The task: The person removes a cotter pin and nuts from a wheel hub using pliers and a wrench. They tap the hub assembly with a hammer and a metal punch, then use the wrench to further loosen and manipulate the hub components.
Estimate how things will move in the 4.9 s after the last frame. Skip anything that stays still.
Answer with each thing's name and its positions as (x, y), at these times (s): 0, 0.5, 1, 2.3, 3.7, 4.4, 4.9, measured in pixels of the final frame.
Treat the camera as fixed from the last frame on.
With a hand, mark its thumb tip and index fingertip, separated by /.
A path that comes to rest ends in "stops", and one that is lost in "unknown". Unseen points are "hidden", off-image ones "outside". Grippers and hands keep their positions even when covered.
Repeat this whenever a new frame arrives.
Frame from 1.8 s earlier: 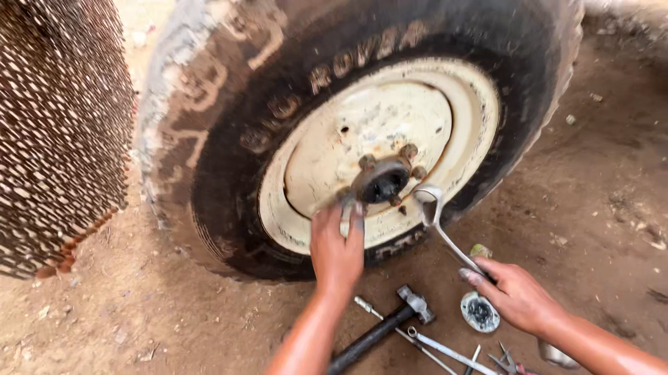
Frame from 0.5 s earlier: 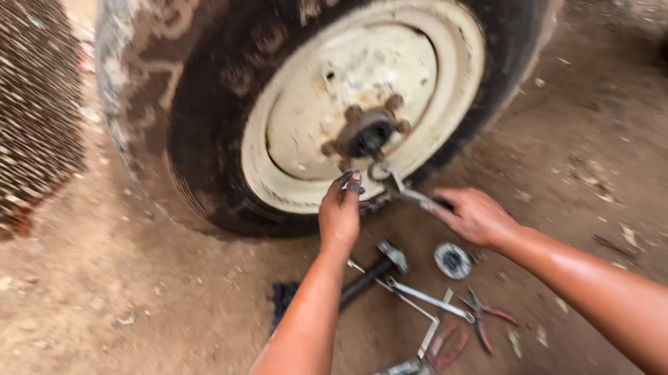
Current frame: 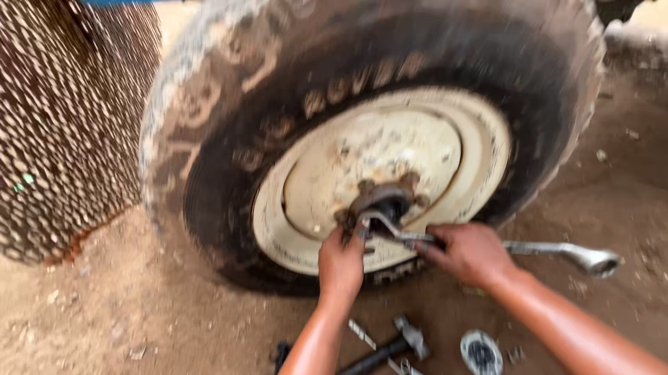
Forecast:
large double-ended ring wrench: (485, 246) (497, 248) (514, 190) (458, 132) (442, 305) (460, 297) (511, 313)
left hand: (363, 222)/(358, 223) (374, 227)/(376, 245) (374, 220)/(390, 233) (387, 235)/(379, 234) (411, 236)/(423, 245) (403, 261)/(385, 254) (384, 213)/(374, 222)
right hand: (416, 246)/(428, 237) (424, 250)/(444, 248) (432, 230)/(457, 217) (334, 8)/(334, 16) outside/(483, 358) (456, 292)/(454, 297) (479, 302)/(487, 295)

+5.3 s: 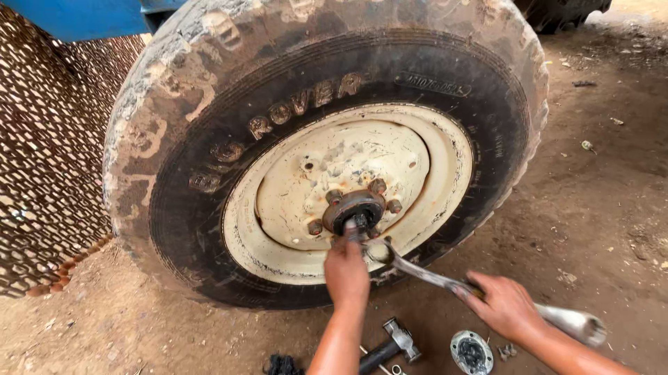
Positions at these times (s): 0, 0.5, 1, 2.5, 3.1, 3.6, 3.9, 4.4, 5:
large double-ended ring wrench: (478, 295) (443, 275) (440, 249) (319, 299) (387, 344) outside stops
left hand: (351, 230)/(356, 242) (353, 241)/(368, 240) (346, 228)/(362, 238) (315, 288)/(322, 295) (358, 212)/(337, 219) (359, 220)/(365, 226) (365, 199)/(358, 194) (418, 108)/(425, 46) (414, 150)/(418, 111)
right hand: (457, 293)/(468, 277) (435, 278)/(441, 263) (430, 255)/(433, 240) (363, 236)/(344, 250) (400, 259)/(383, 281) (380, 310)/(386, 313) (379, 220)/(358, 231) (369, 229)/(365, 236) (383, 227)/(371, 238)

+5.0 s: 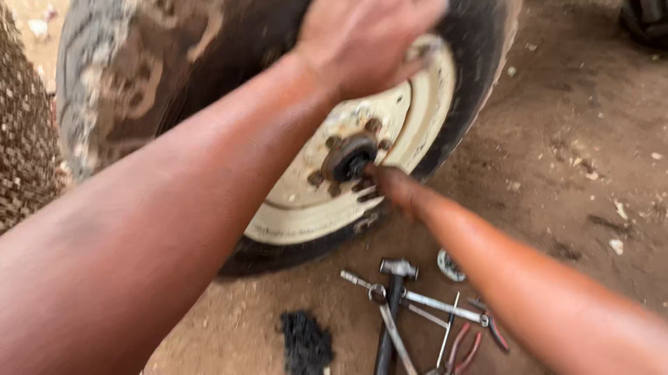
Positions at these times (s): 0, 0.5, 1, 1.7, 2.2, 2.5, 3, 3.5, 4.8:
large double-ended ring wrench: (399, 346) (399, 346) (399, 346) (391, 344) (437, 212) (433, 211) (419, 191) (473, 94) (432, 186)
greasy black hub nut: (358, 167) hidden hidden (354, 165) (354, 165) (354, 165) (356, 167) (370, 156) (359, 167)
left hand: (412, 74)/(410, 33) (368, 149)/(371, 106) (363, 145)/(364, 109) (361, 153)/(361, 110) (364, 148)/(361, 112) (356, 175)/(355, 123) (352, 179)/(355, 125) (351, 188)/(367, 124) (351, 180)/(365, 121)
right hand: (366, 167)/(354, 180) (362, 167)/(354, 178) (346, 169)/(347, 182) (374, 325)/(375, 326) (406, 213)/(410, 209) (399, 213)/(405, 209) (389, 204)/(392, 196) (418, 167)/(429, 142) (373, 198)/(379, 189)

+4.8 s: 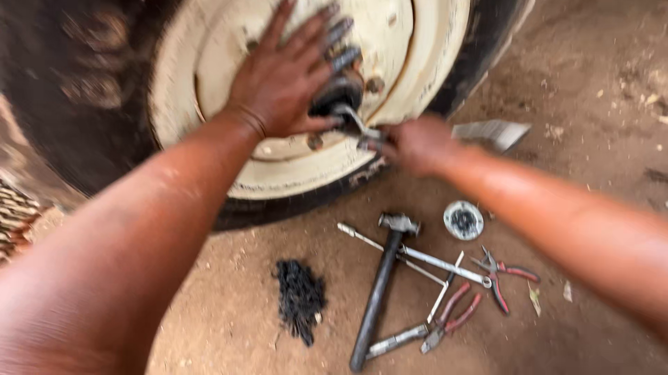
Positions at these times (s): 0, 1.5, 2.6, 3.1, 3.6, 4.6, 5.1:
large double-ended ring wrench: (428, 135) (414, 37) (474, 45) (361, 189) (470, 74) (403, 292) (403, 292)
left hand: (338, 126)/(353, 49) (343, 128)/(351, 44) (343, 133)/(350, 48) (342, 126)/(348, 52) (341, 128)/(350, 48) (343, 100)/(353, 38) (345, 99)/(354, 43)
right hand: (369, 146)/(380, 134) (388, 114)/(412, 94) (388, 133)/(414, 112) (353, 171)/(347, 184) (382, 132)/(402, 117) (369, 136)/(359, 151) (347, 105)/(330, 130)

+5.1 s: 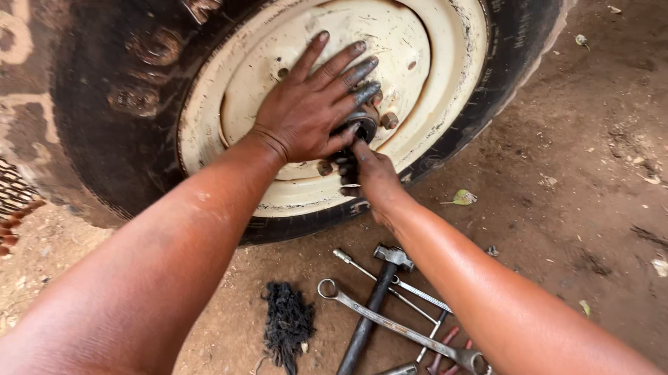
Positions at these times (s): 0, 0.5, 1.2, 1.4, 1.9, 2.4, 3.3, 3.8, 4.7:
large double-ended ring wrench: (399, 328) (399, 328) (388, 341) (396, 285) (453, 193) (438, 185) (506, 59) hidden (487, 86)
greasy black hub nut: (357, 135) (358, 134) (356, 137) (356, 137) (356, 137) (356, 137) (349, 134) (366, 76) (351, 142)
left hand: (358, 133)/(372, 84) (356, 135)/(366, 88) (357, 143)/(363, 90) (358, 138)/(377, 84) (337, 114)/(329, 88) (330, 153)/(314, 147) (339, 153)/(351, 154) (334, 152)/(354, 149) (342, 148)/(358, 149)
right hand: (358, 138)/(338, 159) (353, 140)/(347, 159) (377, 332)/(386, 334) (384, 287)/(382, 299) (422, 185)/(431, 175) (391, 187)/(399, 179) (516, 81)/(530, 34) outside (477, 76)/(451, 80)

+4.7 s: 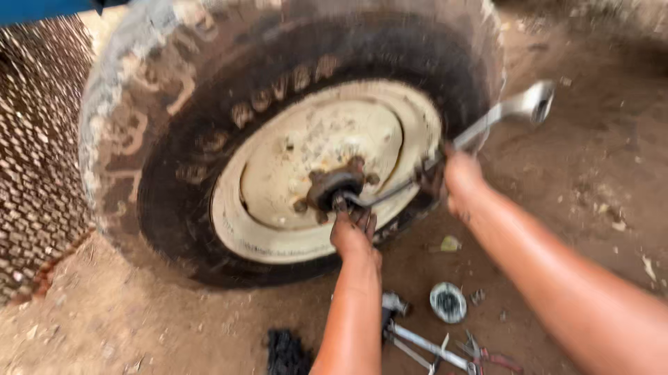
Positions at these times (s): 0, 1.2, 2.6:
large double-ended ring wrench: (444, 156) (379, 137) outside
left hand: (338, 203)/(351, 204) (349, 189)/(350, 201) (333, 203)/(352, 209)
right hand: (444, 144)/(424, 147) (360, 150)/(370, 142) outside

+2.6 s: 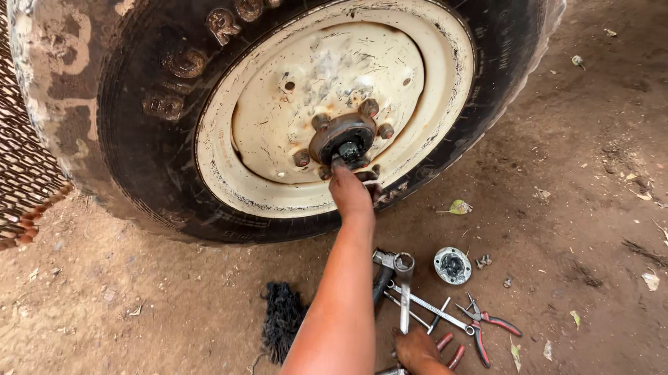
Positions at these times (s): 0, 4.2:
large double-ended ring wrench: (404, 331) (415, 210)
right hand: (395, 332)/(407, 344) (393, 200)/(400, 200)

